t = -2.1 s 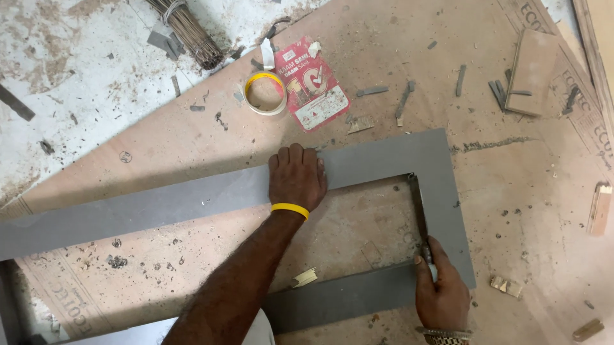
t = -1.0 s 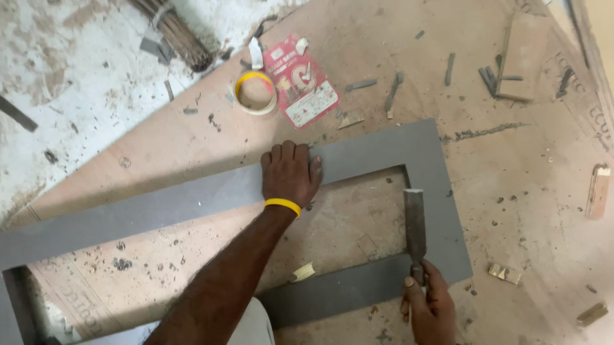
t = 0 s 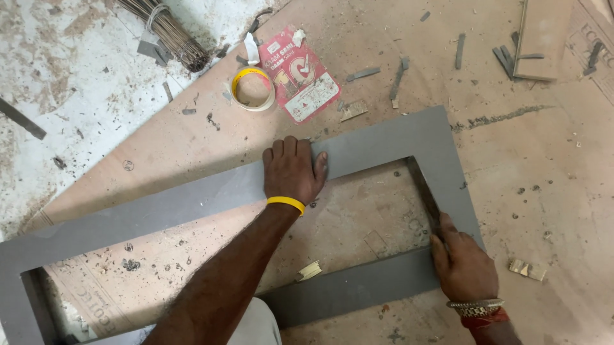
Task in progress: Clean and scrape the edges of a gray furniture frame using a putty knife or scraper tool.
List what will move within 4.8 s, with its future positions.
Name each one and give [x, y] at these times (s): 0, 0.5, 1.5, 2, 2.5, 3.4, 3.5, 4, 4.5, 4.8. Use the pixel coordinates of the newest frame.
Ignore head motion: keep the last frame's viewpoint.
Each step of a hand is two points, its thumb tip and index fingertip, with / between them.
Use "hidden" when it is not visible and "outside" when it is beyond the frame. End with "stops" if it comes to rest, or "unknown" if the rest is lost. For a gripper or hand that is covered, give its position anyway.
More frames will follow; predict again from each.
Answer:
chisel scraper with white handle: [435, 218] [417, 229] [351, 188] [362, 180] [366, 176] [359, 187] [360, 187] [361, 172] [355, 174] [362, 183]
left hand: [324, 157]/[307, 153] [320, 156]/[305, 149] [312, 221]/[295, 214] [326, 209]/[313, 205] [320, 213]/[311, 207] [325, 217]/[316, 204] [326, 218]/[315, 206] [347, 198]/[323, 190] [338, 194]/[326, 185] [336, 202]/[329, 191]
right hand: [433, 240]/[443, 215] [413, 246]/[426, 224] [336, 194]/[326, 195] [351, 182]/[344, 188] [352, 177]/[345, 186] [356, 177]/[353, 187] [354, 175]/[351, 185] [363, 165]/[365, 180] [355, 165]/[354, 178] [357, 175]/[349, 193]

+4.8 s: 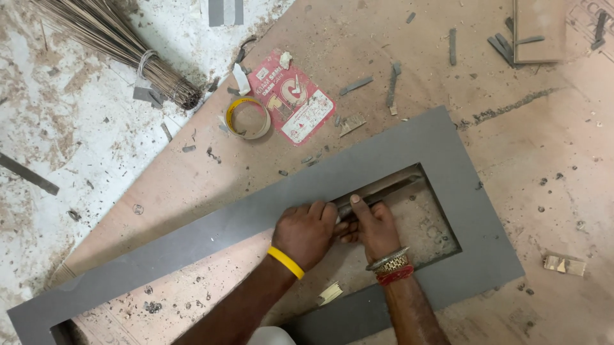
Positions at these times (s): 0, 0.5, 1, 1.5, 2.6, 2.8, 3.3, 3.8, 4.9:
left hand: [335, 224]/[326, 215] [341, 230]/[332, 222] [347, 232]/[337, 214] [343, 232]/[335, 217] [348, 236]/[337, 222] [350, 234]/[338, 221] [355, 226]/[342, 216] [351, 226]/[341, 210] [349, 227]/[343, 204]
right hand: [353, 196]/[347, 214] [352, 198]/[359, 214] [355, 199]/[356, 210] [355, 201]/[357, 213] [358, 206]/[357, 214] [354, 203]/[355, 216] [361, 197]/[366, 213] stops

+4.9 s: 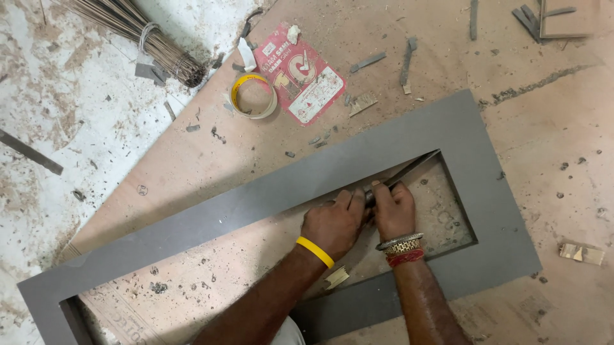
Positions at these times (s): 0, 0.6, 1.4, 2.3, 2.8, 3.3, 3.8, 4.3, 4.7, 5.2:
chisel scraper with white handle: [381, 189] [415, 224] [425, 214] [417, 216] [421, 214] [414, 211] [397, 227] [402, 281] [477, 304] [521, 317]
left hand: [362, 214]/[356, 190] [340, 205]/[329, 180] [334, 179]/[310, 147] [333, 178]/[310, 147] [333, 178]/[309, 148] [334, 179]/[309, 148] [333, 179]/[310, 148] [382, 242]/[374, 192] [424, 215]/[404, 181] [494, 232]/[465, 197]
right hand: [376, 182]/[379, 197] [406, 215]/[400, 214] [417, 211]/[416, 211] [407, 209]/[408, 210] [414, 208]/[417, 207] [404, 207]/[403, 206] [388, 223]/[386, 219] [394, 285]/[387, 279] [470, 295]/[456, 288] [538, 312]/[503, 293]

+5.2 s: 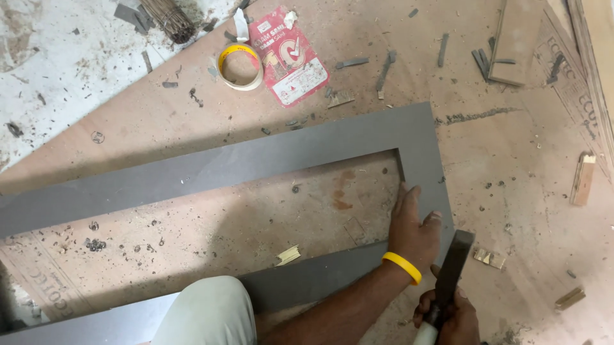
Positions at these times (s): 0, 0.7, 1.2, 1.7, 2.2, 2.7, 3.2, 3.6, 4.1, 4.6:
chisel scraper with white handle: [444, 292] [424, 243] [426, 237] [430, 234] [416, 212] [411, 199] [404, 206] [442, 203] [407, 146] [396, 144]
left hand: [435, 214]/[414, 185] [421, 270]/[426, 266] [420, 267]/[436, 269] [421, 263]/[433, 264] [414, 240]/[426, 258] [409, 228]/[420, 236] [404, 226]/[414, 226] [437, 206]/[447, 225] [303, 146]/[290, 145] [314, 188]/[298, 143]
right hand: [457, 287]/[432, 273] [421, 242]/[433, 256] [422, 238]/[436, 253] [423, 235]/[435, 247] [413, 211]/[427, 223] [408, 200]/[424, 214] [421, 241]/[422, 216] [466, 237]/[469, 201] [408, 81]/[403, 92] [384, 87]/[384, 98]

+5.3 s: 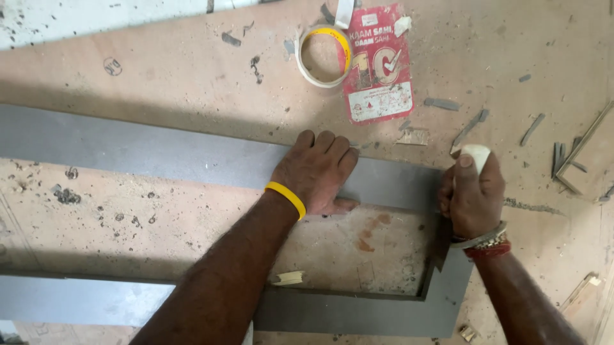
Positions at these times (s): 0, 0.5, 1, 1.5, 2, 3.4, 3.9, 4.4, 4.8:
chisel scraper with white handle: [455, 211] [449, 215] [449, 206] [445, 210] [446, 207] [450, 225] [446, 226] [444, 225] [438, 236]
right hand: [468, 152]/[457, 157] [463, 155]/[453, 160] [458, 147]/[450, 150] [448, 152]/[442, 155] [455, 148]/[451, 153] [448, 179]/[445, 181] [456, 180]/[449, 179] [453, 178]/[447, 181] [445, 191]/[439, 192]

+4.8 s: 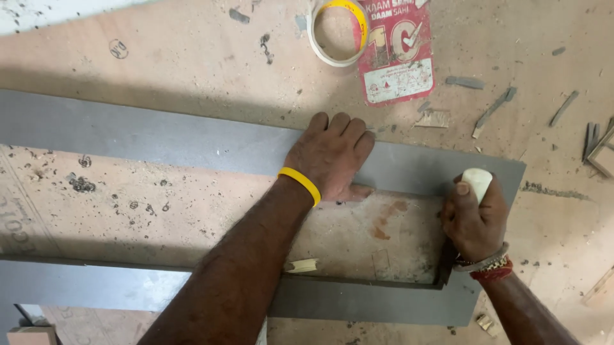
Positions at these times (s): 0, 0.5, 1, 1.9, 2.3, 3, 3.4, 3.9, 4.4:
chisel scraper with white handle: [457, 230] [453, 241] [504, 249] [486, 231] [484, 229] [514, 237] [477, 210] [452, 199] [391, 249]
gray rectangular furniture frame: [224, 144] [224, 144] [224, 144] [224, 144] [224, 144] [224, 144] [224, 144] [169, 196] [123, 211]
left hand: [362, 195]/[360, 138] [363, 194]/[362, 141] [361, 191]/[361, 133] [477, 291]/[449, 252] [433, 304]/[426, 274] [393, 312]/[389, 269] [395, 320]/[390, 269] [376, 305]/[375, 284] outside
right hand: [465, 183]/[457, 184] [457, 194]/[454, 195] [492, 196]/[492, 196] [452, 219]/[484, 215] [453, 214]/[482, 211] [454, 226]/[474, 204] [443, 221]/[459, 189] [427, 215]/[438, 184] [370, 268]/[383, 231]

